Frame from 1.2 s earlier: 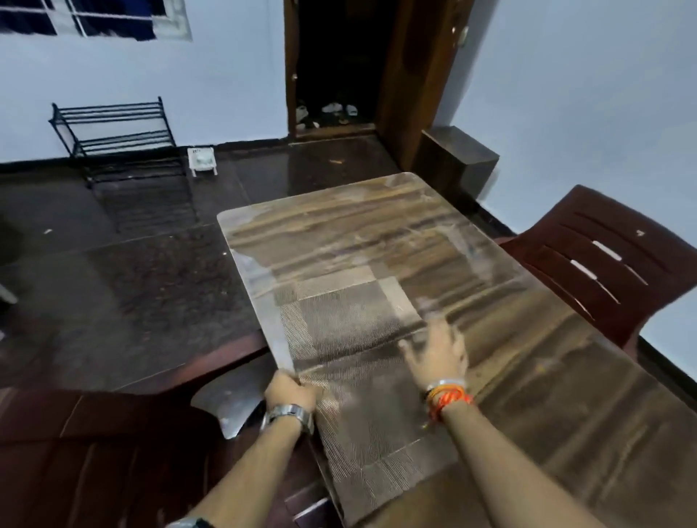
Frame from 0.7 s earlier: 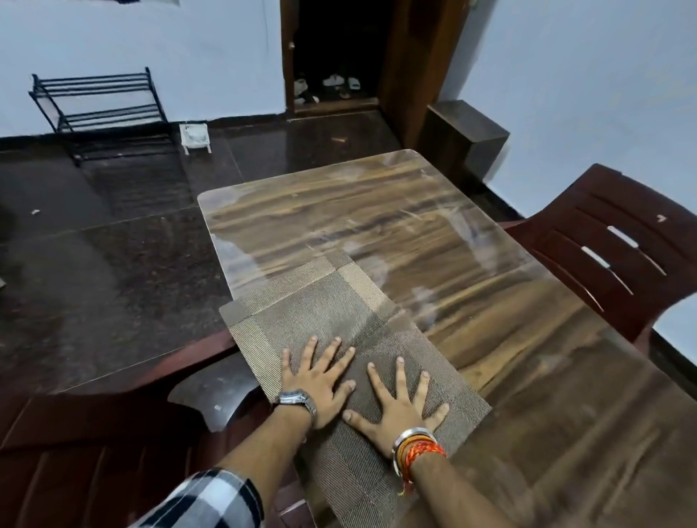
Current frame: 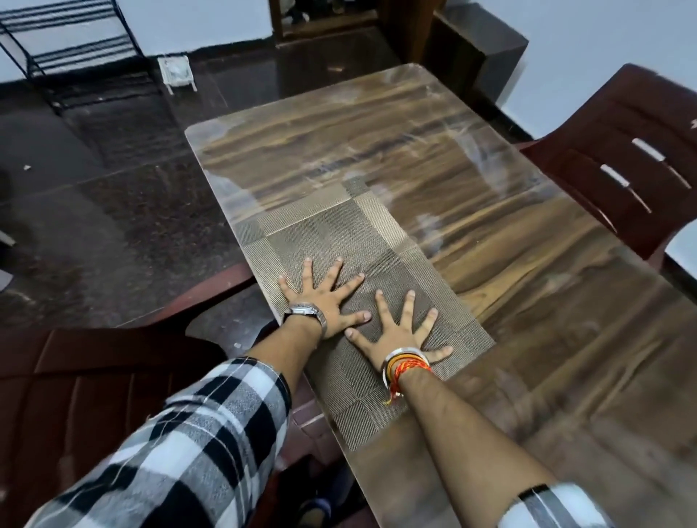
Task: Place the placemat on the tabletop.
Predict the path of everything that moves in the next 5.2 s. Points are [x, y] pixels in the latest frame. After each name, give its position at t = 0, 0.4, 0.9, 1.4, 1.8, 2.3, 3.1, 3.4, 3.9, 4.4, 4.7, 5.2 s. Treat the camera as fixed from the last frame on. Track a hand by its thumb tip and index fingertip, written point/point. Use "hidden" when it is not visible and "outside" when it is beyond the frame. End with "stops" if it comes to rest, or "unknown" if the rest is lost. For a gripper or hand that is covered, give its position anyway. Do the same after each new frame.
brown woven placemat: [351, 302] [353, 302] [347, 302] [313, 257] stops
brown woven placemat: hidden hidden hidden outside outside outside outside outside outside [637, 241] [506, 292] [519, 263]
left hand: [372, 313]/[361, 273] [371, 315]/[361, 274] [372, 308]/[365, 270] [614, 448]/[594, 370] outside outside outside outside outside [547, 199]/[543, 184] [499, 274]/[494, 243] [526, 256]/[522, 231]
right hand: [343, 332]/[378, 291] [342, 330]/[379, 292] [355, 324]/[393, 285] outside outside outside outside outside outside outside [531, 297]/[562, 278] [518, 277]/[550, 247]

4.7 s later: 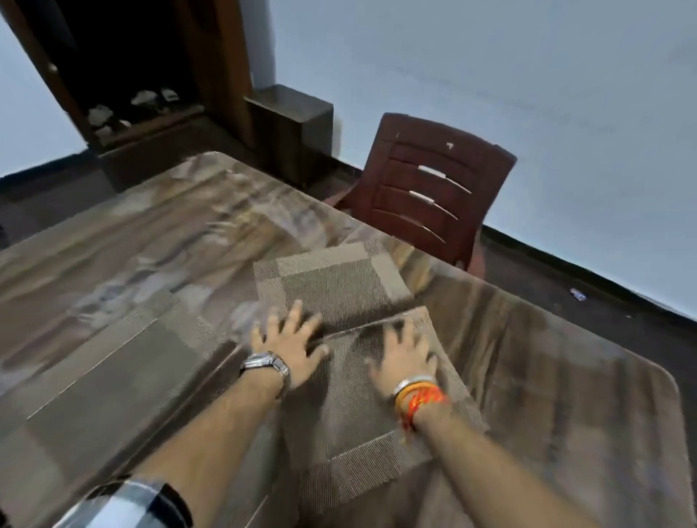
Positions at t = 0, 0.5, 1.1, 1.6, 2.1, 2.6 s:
brown woven placemat: [351, 354] [359, 314] [358, 299] [359, 294] [359, 290] [359, 296]
left hand: [329, 343]/[318, 310] [355, 309]/[346, 283] [380, 298]/[365, 266] stops
right hand: [365, 356]/[389, 321] [355, 334]/[378, 288] [368, 316]/[373, 270] [368, 312]/[374, 266] [368, 311]/[374, 266] [396, 305]/[415, 271]

